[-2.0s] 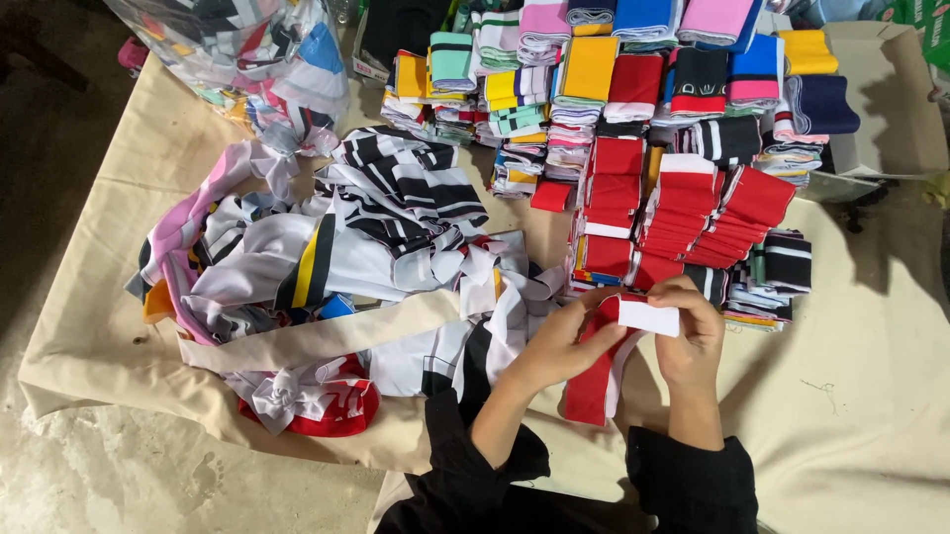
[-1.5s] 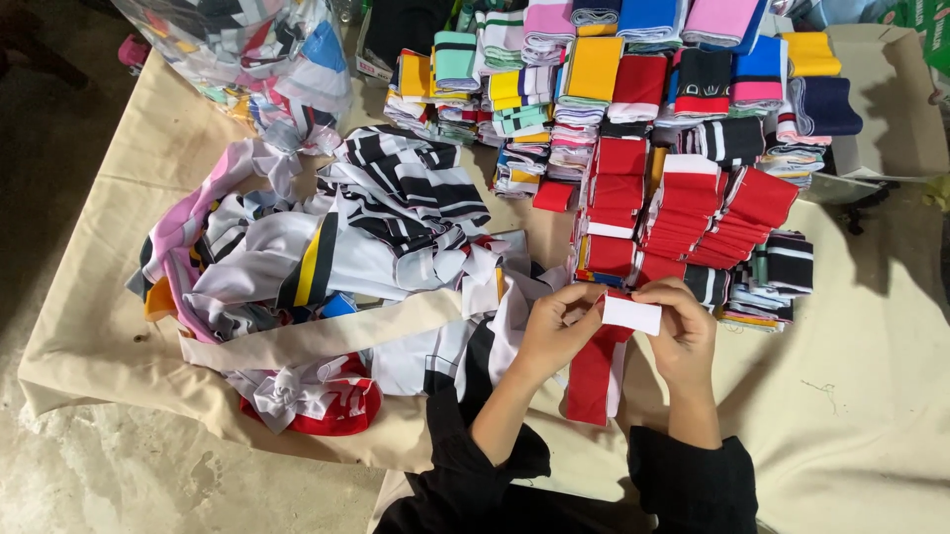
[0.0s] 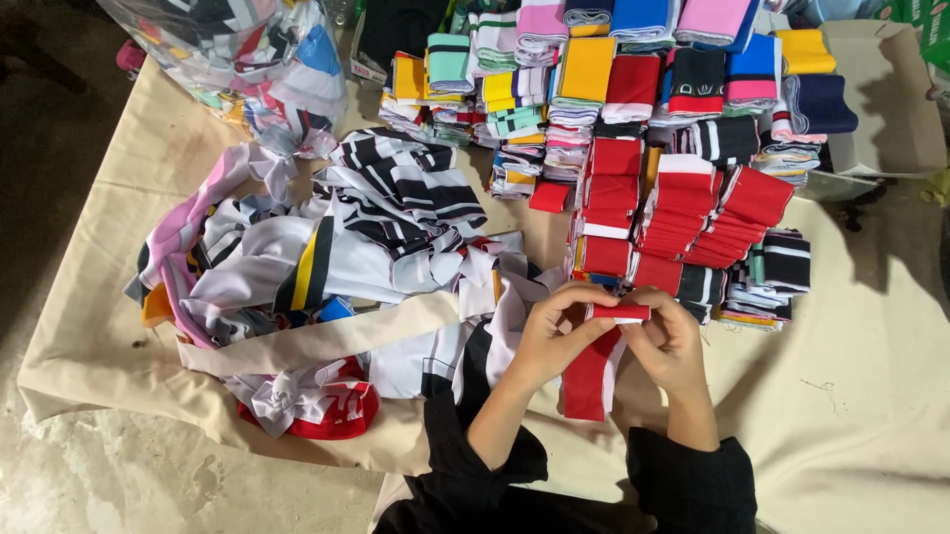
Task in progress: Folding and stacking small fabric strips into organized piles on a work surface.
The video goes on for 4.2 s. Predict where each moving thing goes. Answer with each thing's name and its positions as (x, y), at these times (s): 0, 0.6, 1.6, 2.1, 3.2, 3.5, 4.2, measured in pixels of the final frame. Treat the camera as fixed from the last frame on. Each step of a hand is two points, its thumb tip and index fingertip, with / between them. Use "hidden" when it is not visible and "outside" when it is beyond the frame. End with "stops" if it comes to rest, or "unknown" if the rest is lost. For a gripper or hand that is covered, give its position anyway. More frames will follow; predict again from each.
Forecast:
red fabric strip with white end: (598, 350) (612, 335) (601, 336) (601, 334) (596, 331) (599, 329) (598, 320)
left hand: (615, 320)/(613, 298) (610, 323)/(615, 296) (598, 302)/(608, 293) (599, 302)/(607, 295) (599, 295)/(617, 282) (599, 299)/(608, 295) (591, 299)/(597, 289)
right hand: (618, 320)/(620, 313) (626, 311)/(632, 306) (633, 304)/(610, 285) (617, 323)/(618, 297) (631, 309)/(611, 307) (626, 308)/(604, 293) (608, 321)/(608, 291)

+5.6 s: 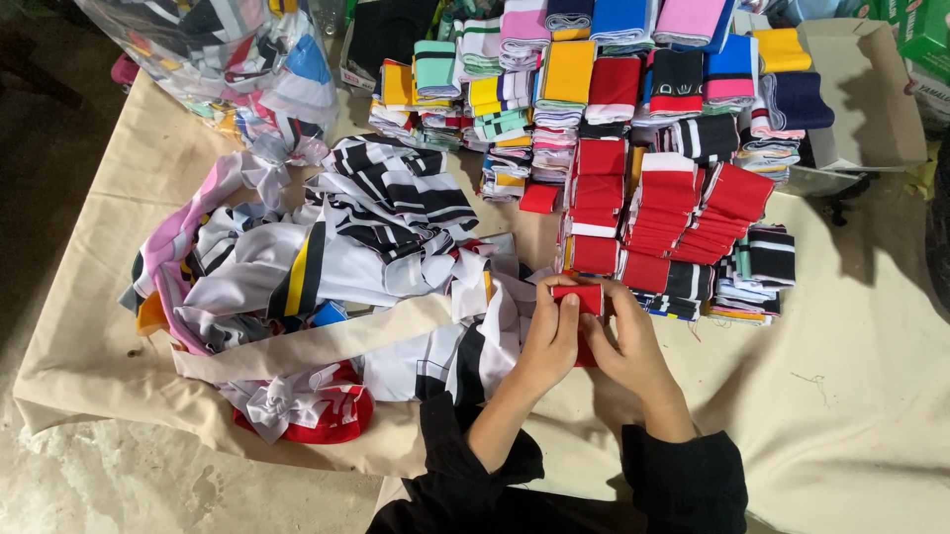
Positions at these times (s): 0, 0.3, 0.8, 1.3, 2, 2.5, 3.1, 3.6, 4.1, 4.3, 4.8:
red fabric strip with white end: (582, 309) (593, 316) (595, 322) (590, 307) (594, 316) (596, 307) (600, 309) (605, 302) (658, 275) (650, 273) (648, 271)
left hand: (568, 296)/(576, 287) (586, 303)/(592, 292) (599, 301)/(608, 298) (587, 299)/(591, 284) (578, 301)/(592, 288) (586, 306)/(579, 275) (575, 295)/(593, 274) (595, 312)/(579, 268) (566, 292)/(557, 271) (570, 292)/(561, 272) (606, 326)/(615, 301)
right hand: (585, 313)/(582, 280) (603, 311)/(600, 298) (611, 303)/(599, 304) (601, 308)/(601, 294) (613, 303)/(598, 298) (602, 310)/(593, 289) (608, 308)/(607, 300) (611, 317)/(620, 280) (672, 286)/(701, 287) (660, 282)/(682, 280) (640, 282)/(657, 271)

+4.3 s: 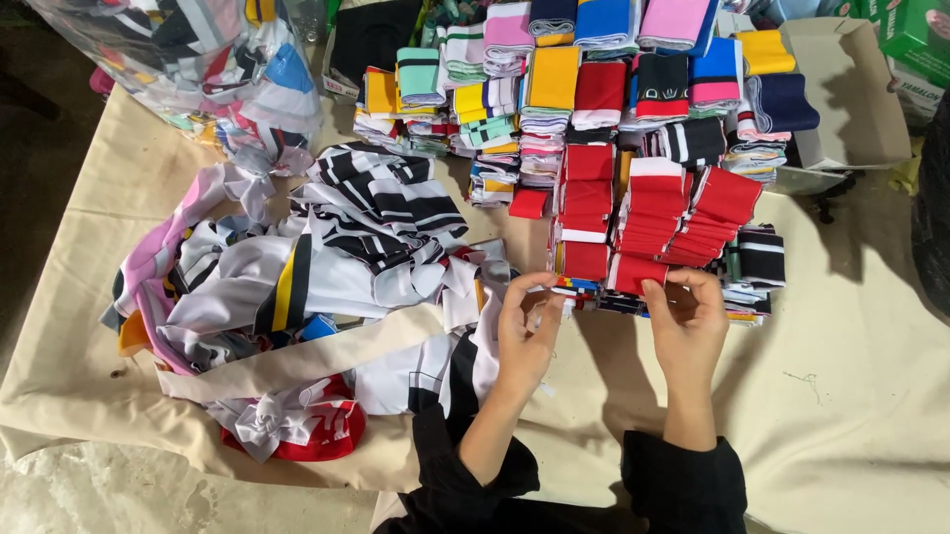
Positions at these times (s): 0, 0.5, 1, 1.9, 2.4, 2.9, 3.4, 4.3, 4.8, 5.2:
black and white striped fabric strip: (485, 334) (485, 334) (485, 334) (485, 334) (485, 334) (485, 334) (509, 316) (569, 317) (588, 311) (587, 295)
left hand: (559, 297)/(549, 277) (597, 330)/(605, 305) (602, 334)/(603, 299) (603, 336)/(604, 297) (596, 333)/(600, 301) (566, 311)/(581, 295) (498, 299)/(473, 282) (560, 332)/(570, 327) (555, 305)/(525, 292) (498, 286)/(498, 267)
right hand: (649, 283)/(670, 281) (628, 285)/(645, 274) (619, 291)/(633, 267) (618, 293)/(627, 267) (621, 295)/(635, 271) (649, 303)/(632, 295) (639, 315)/(622, 310) (579, 320)/(577, 310) (671, 298)/(660, 316) (754, 302)/(729, 311)

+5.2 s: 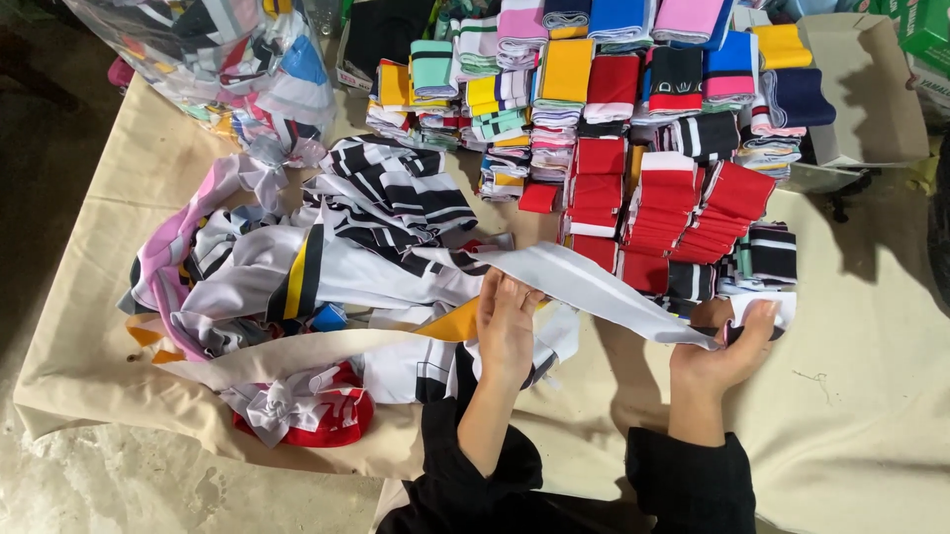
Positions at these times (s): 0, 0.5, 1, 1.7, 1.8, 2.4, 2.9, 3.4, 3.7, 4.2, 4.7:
black and white striped fabric strip: (597, 291) (581, 328) (581, 325) (563, 329) (564, 333) (554, 343) (587, 353) (590, 350) (587, 346) (574, 343) (583, 360)
left hand: (507, 281)/(508, 262) (518, 283)/(524, 316) (577, 312)/(594, 288) (565, 311)/(581, 272) (572, 319)/(601, 278) (476, 270)/(471, 244) (588, 305)/(585, 285) (594, 307)/(595, 304) (575, 295)/(588, 303) (549, 286)/(563, 285) (573, 295)/(587, 288)
right hand: (766, 302)/(740, 310) (676, 320)/(659, 368) (671, 367)/(661, 376) (589, 357)/(586, 355) (578, 358)/(579, 360) (596, 386)/(633, 393) (595, 346)/(580, 343) (596, 304)/(610, 296) (587, 316)/(593, 299) (581, 395)/(589, 400) (599, 331)/(613, 309)

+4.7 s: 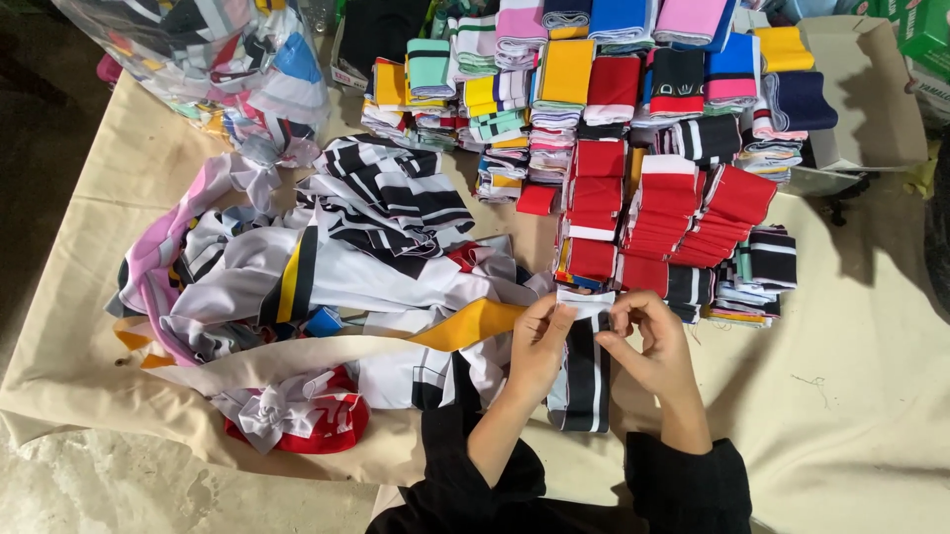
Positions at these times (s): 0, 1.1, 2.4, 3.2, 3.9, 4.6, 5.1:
left hand: (572, 299)/(585, 291) (563, 299)/(575, 285) (562, 291)/(570, 272) (588, 298)/(578, 283) (572, 289)/(575, 287) (583, 290)/(583, 283) (578, 292)/(575, 291)
right hand: (597, 334)/(611, 312) (586, 322)/(608, 344) (592, 314)/(608, 321) (595, 309)/(615, 315) (598, 310)/(605, 319) (592, 317)/(597, 312) (600, 321)/(604, 313)

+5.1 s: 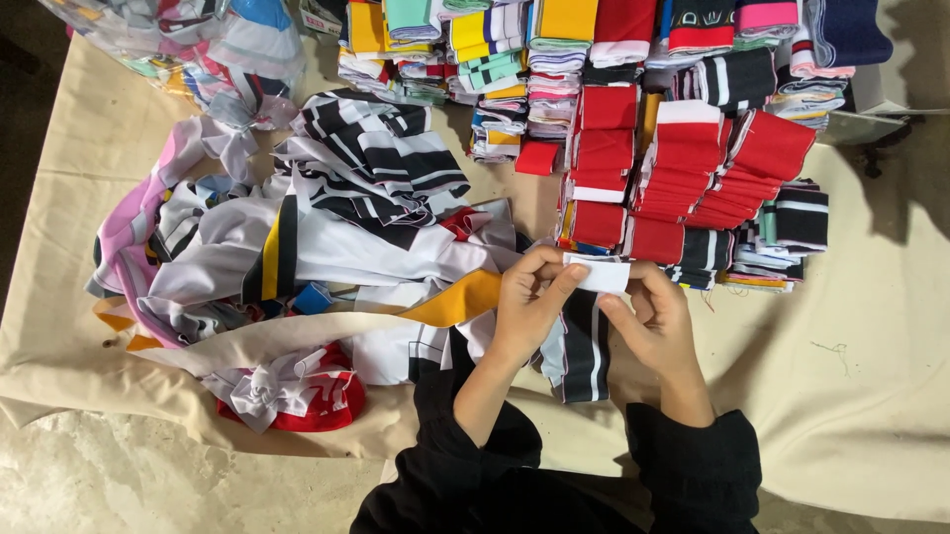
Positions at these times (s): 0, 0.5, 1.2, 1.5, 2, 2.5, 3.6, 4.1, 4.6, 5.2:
black and white striped fabric strip: (583, 329) (593, 329) (593, 324) (591, 324) (599, 326) (598, 325) (588, 320) (594, 321) (607, 320) (597, 319)
left hand: (582, 266)/(579, 264) (608, 293)/(590, 231) (601, 279)/(590, 244) (595, 277)/(576, 241) (609, 294)/(576, 226) (588, 278)/(601, 266) (580, 284)/(581, 278) (589, 284)/(592, 271) (602, 301)/(602, 279) (585, 282)/(604, 270)
right hand: (605, 296)/(610, 287) (611, 291)/(615, 281) (615, 285)/(615, 278) (609, 289)/(607, 275) (624, 282)/(621, 276) (635, 288)/(620, 298) (607, 298)/(591, 260) (613, 288)/(605, 281) (623, 287)/(622, 284) (616, 287)/(599, 251)

